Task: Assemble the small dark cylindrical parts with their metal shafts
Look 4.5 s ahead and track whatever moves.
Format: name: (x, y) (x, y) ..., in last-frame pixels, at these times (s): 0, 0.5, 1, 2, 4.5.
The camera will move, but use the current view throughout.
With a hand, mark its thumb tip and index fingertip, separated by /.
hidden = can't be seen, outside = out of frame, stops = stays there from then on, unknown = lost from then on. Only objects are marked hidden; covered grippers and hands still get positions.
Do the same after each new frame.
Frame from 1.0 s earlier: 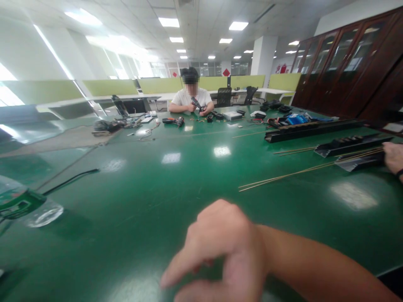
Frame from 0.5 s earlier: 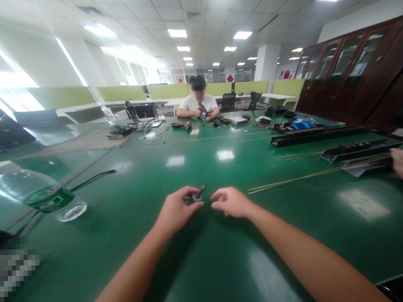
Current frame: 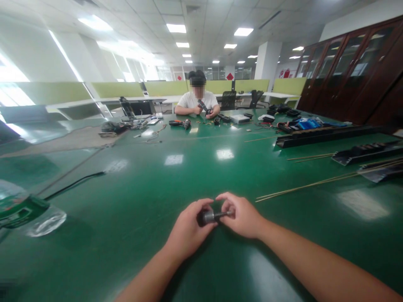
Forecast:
small dark cylindrical part with metal shaft: (208, 217) (210, 215) (210, 215) (209, 215) outside
left hand: (213, 222)/(214, 205) (214, 221)/(214, 212) (216, 220)/(215, 212) (214, 220)/(214, 211) (175, 258)/(179, 241)
right hand: (224, 220)/(216, 202) (223, 223)/(217, 211) (221, 221)/(216, 214) (221, 218)/(218, 214) (220, 211)/(223, 212)

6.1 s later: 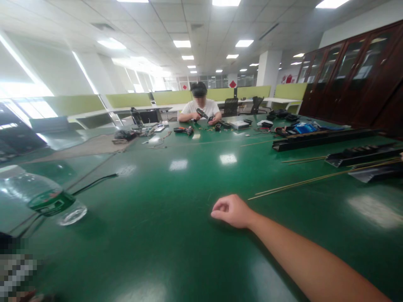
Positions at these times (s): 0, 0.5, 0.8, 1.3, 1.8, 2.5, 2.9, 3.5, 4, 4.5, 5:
small dark cylindrical part with metal shaft: hidden (137, 225) (205, 205) (206, 210) (206, 208) (208, 210) (208, 210) (208, 210) (207, 208) (204, 206) (202, 203)
right hand: (212, 215)/(213, 214) (213, 216)/(214, 214) (220, 210)/(215, 195) (221, 213)/(214, 201) (219, 214)/(214, 205) (215, 214)/(213, 209) (216, 213)/(213, 211) (216, 212)/(214, 211) (216, 211)/(214, 210) (217, 208)/(217, 207) (220, 198)/(222, 202)

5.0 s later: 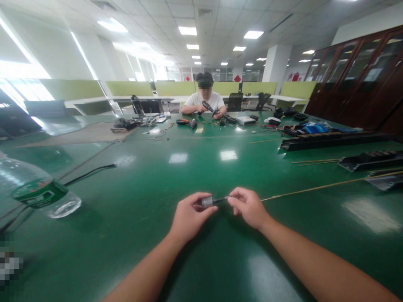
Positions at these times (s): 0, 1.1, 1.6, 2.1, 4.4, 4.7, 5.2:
small dark cylindrical part with metal shaft: hidden hidden hidden hidden (135, 219) (207, 196) (213, 206)
right hand: (229, 198)/(231, 202) (230, 188)/(231, 201) (229, 191)/(230, 203) (223, 207)/(225, 209) (221, 218)/(220, 213) (224, 211)/(220, 194) (224, 214)/(220, 199)

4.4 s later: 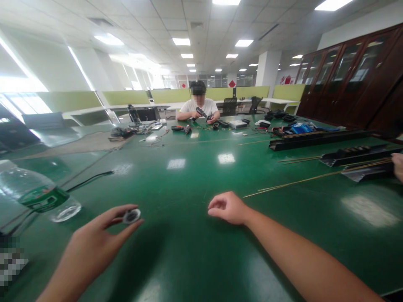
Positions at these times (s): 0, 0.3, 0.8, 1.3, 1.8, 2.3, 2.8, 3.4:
small dark cylindrical part with metal shaft: (131, 216) (196, 195) (202, 204) (204, 205) (203, 205) (203, 205) (200, 204) (198, 200)
left hand: (152, 213)/(148, 203) (200, 200)/(201, 192) (203, 207)/(205, 202) (205, 207)/(207, 203) (206, 208)/(207, 202) (206, 208)/(207, 201) (204, 206)/(205, 200) (201, 204)/(201, 197)
right hand: (209, 213)/(209, 210) (213, 208)/(209, 194) (212, 211)/(209, 197) (210, 210)/(207, 205) (211, 208)/(208, 205) (211, 207)/(208, 205) (211, 207)/(210, 203) (212, 203)/(212, 200)

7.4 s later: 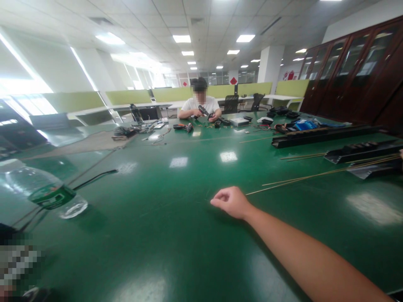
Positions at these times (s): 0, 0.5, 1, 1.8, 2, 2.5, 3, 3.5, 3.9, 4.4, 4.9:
small dark cylindrical part with metal shaft: hidden hidden (136, 218) (203, 201) (203, 202) (204, 202) (206, 203) (206, 204) (205, 204) stops

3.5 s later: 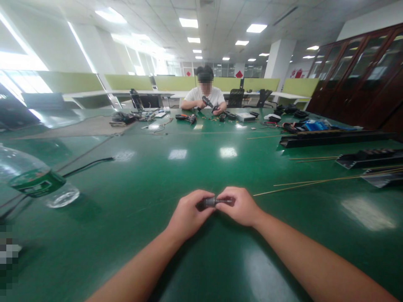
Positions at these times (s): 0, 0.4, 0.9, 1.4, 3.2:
small dark cylindrical part with metal shaft: (210, 202) (210, 202) (209, 202) (207, 200) (158, 203)
left hand: (213, 207)/(214, 200) (213, 207)/(213, 199) (212, 206)/(213, 199) (209, 204)/(210, 196) (165, 210)/(162, 199)
right hand: (218, 206)/(216, 204) (218, 205)/(217, 203) (217, 205)/(217, 203) (219, 203)/(218, 201) (229, 182)/(232, 195)

